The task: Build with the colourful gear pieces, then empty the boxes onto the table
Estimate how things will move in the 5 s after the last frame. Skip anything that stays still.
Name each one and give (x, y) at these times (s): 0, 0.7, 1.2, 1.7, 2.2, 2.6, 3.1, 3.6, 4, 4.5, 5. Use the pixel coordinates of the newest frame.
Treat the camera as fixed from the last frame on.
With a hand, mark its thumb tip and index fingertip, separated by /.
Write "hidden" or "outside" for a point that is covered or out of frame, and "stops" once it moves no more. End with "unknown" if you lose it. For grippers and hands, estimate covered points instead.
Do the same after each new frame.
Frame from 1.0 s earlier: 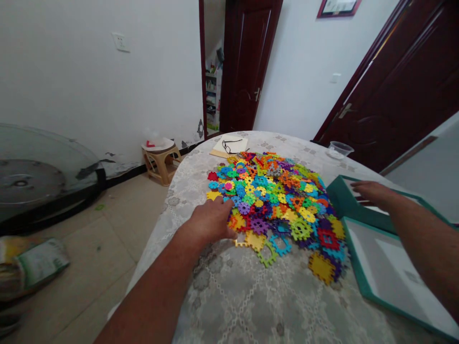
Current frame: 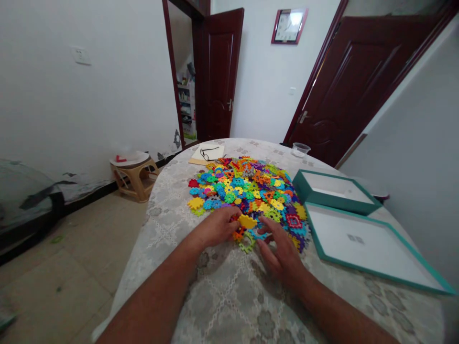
stack of yellow, orange and blue gear pieces: (244, 225) (257, 237) (254, 241) (260, 239) (262, 239) (261, 238) (260, 235) (266, 237) (263, 237) (255, 234) (256, 235)
left hand: (237, 224)/(241, 227) (249, 236)/(255, 225) (250, 235)/(256, 222) (254, 238)/(260, 228) (255, 240)/(264, 227) (256, 241)/(265, 216) (253, 239)/(261, 210) (255, 240)/(267, 212) (255, 241)/(269, 217) (252, 231)/(258, 218) (260, 228)/(260, 220)
right hand: (261, 242)/(259, 222) (264, 239)/(260, 235) (252, 262)/(255, 235) (267, 239)/(266, 243) (274, 234)/(267, 231) (269, 238)/(263, 222) (285, 227)/(279, 214) (272, 244)/(263, 228) (269, 241)/(262, 230) (264, 246)/(253, 232) (265, 247)/(256, 232)

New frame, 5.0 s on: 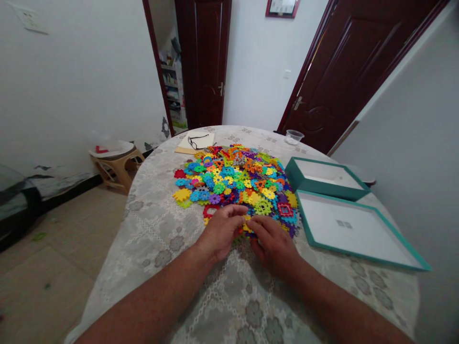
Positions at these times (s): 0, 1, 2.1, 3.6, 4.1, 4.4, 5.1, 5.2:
stack of yellow, orange and blue gear pieces: (245, 226) (260, 239) (259, 233) (263, 232) stops
left hand: (249, 219)/(249, 210) (223, 230)/(230, 219) (250, 241)/(252, 242) (255, 231)/(263, 212) (256, 232)/(263, 220) (259, 235)/(263, 220) (267, 233)/(266, 228) (268, 234)/(267, 229)
right hand: (254, 238)/(245, 223) (265, 241)/(264, 243) (264, 239)/(265, 233) (271, 245)/(263, 232) (272, 245)/(257, 223) (274, 246)/(259, 224) (272, 242)/(262, 219) (272, 244)/(261, 225)

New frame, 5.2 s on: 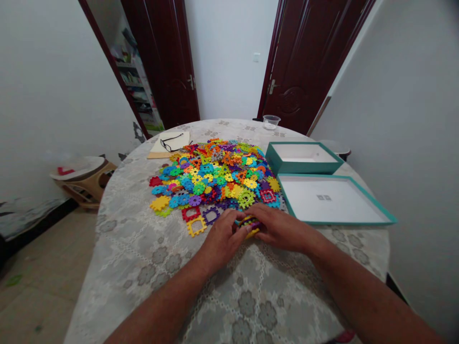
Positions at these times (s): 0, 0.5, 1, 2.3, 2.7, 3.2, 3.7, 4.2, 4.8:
stack of yellow, orange and blue gear pieces: (250, 226) (246, 224) (249, 221) hidden (277, 153) stops
stack of purple, green and yellow gear pieces: hidden hidden hidden hidden hidden hidden (228, 211) (234, 216) (238, 217)
left hand: (250, 226)/(250, 221) (237, 231)/(247, 218) (238, 226)/(240, 207) unknown
right hand: (256, 234)/(243, 219) (255, 231)/(246, 222) (256, 230)/(253, 222) unknown

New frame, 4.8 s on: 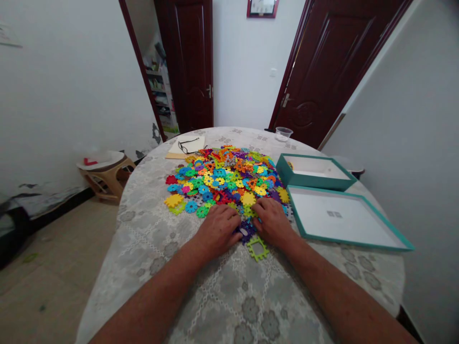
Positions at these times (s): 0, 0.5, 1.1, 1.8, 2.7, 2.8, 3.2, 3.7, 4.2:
left hand: (242, 236)/(240, 228) (245, 235)/(242, 230) (241, 225)/(244, 222) (244, 227)/(246, 204) (241, 227)/(243, 217) (238, 228)/(243, 221) (240, 228)/(243, 215) (241, 233)/(246, 220) (242, 226)/(245, 216)
right hand: (256, 216)/(253, 213) (269, 201)/(270, 202) (261, 205)/(261, 209) (256, 210)/(256, 213) (254, 216)/(254, 222) (256, 217)/(253, 224) (256, 218)/(256, 226) (258, 214)/(251, 211) (251, 226)/(248, 221)

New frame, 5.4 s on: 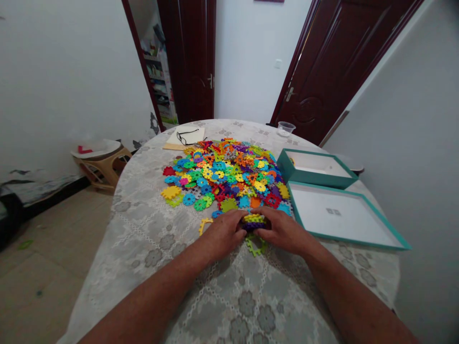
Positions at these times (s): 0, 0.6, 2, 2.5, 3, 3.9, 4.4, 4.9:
stack of purple, green and yellow gear pieces: (254, 223) (254, 221) (295, 165) stops
stack of green, red and blue gear pieces: hidden hidden hidden hidden (231, 205) (231, 205) (240, 207) (235, 210)
left hand: (243, 232)/(251, 217) (245, 229)/(253, 212) (242, 218)/(246, 213) (231, 208)/(234, 205) (222, 217)/(225, 204) (221, 217)/(223, 206) (219, 206)/(223, 206) (215, 204)/(222, 199)
right hand: (258, 232)/(249, 216) (257, 229)/(253, 224) (290, 158)/(291, 161) (292, 157)/(294, 160) (292, 156)/(289, 157) (253, 231)/(244, 225) (255, 208)/(252, 208) (242, 209)/(241, 208)

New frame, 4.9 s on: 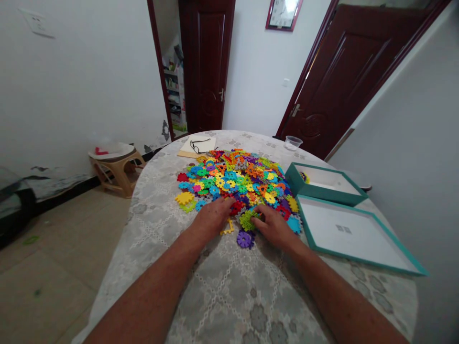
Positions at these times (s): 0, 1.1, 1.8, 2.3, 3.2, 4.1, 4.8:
stack of green, red and blue gear pieces: (249, 220) (249, 222) (251, 223) (236, 208) (238, 209) (254, 226) (254, 223)
left hand: (228, 212)/(234, 207) (241, 222)/(245, 224) (255, 228)/(249, 227) (234, 209)/(235, 208) (234, 209)/(236, 205) (248, 223)/(252, 218) (247, 227)/(251, 223)
right hand: (253, 219)/(253, 218) (257, 224)/(249, 211) (257, 222)/(252, 213) (258, 225)/(253, 220) (258, 226)/(255, 225) (258, 235)/(255, 226) (261, 228)/(259, 222)

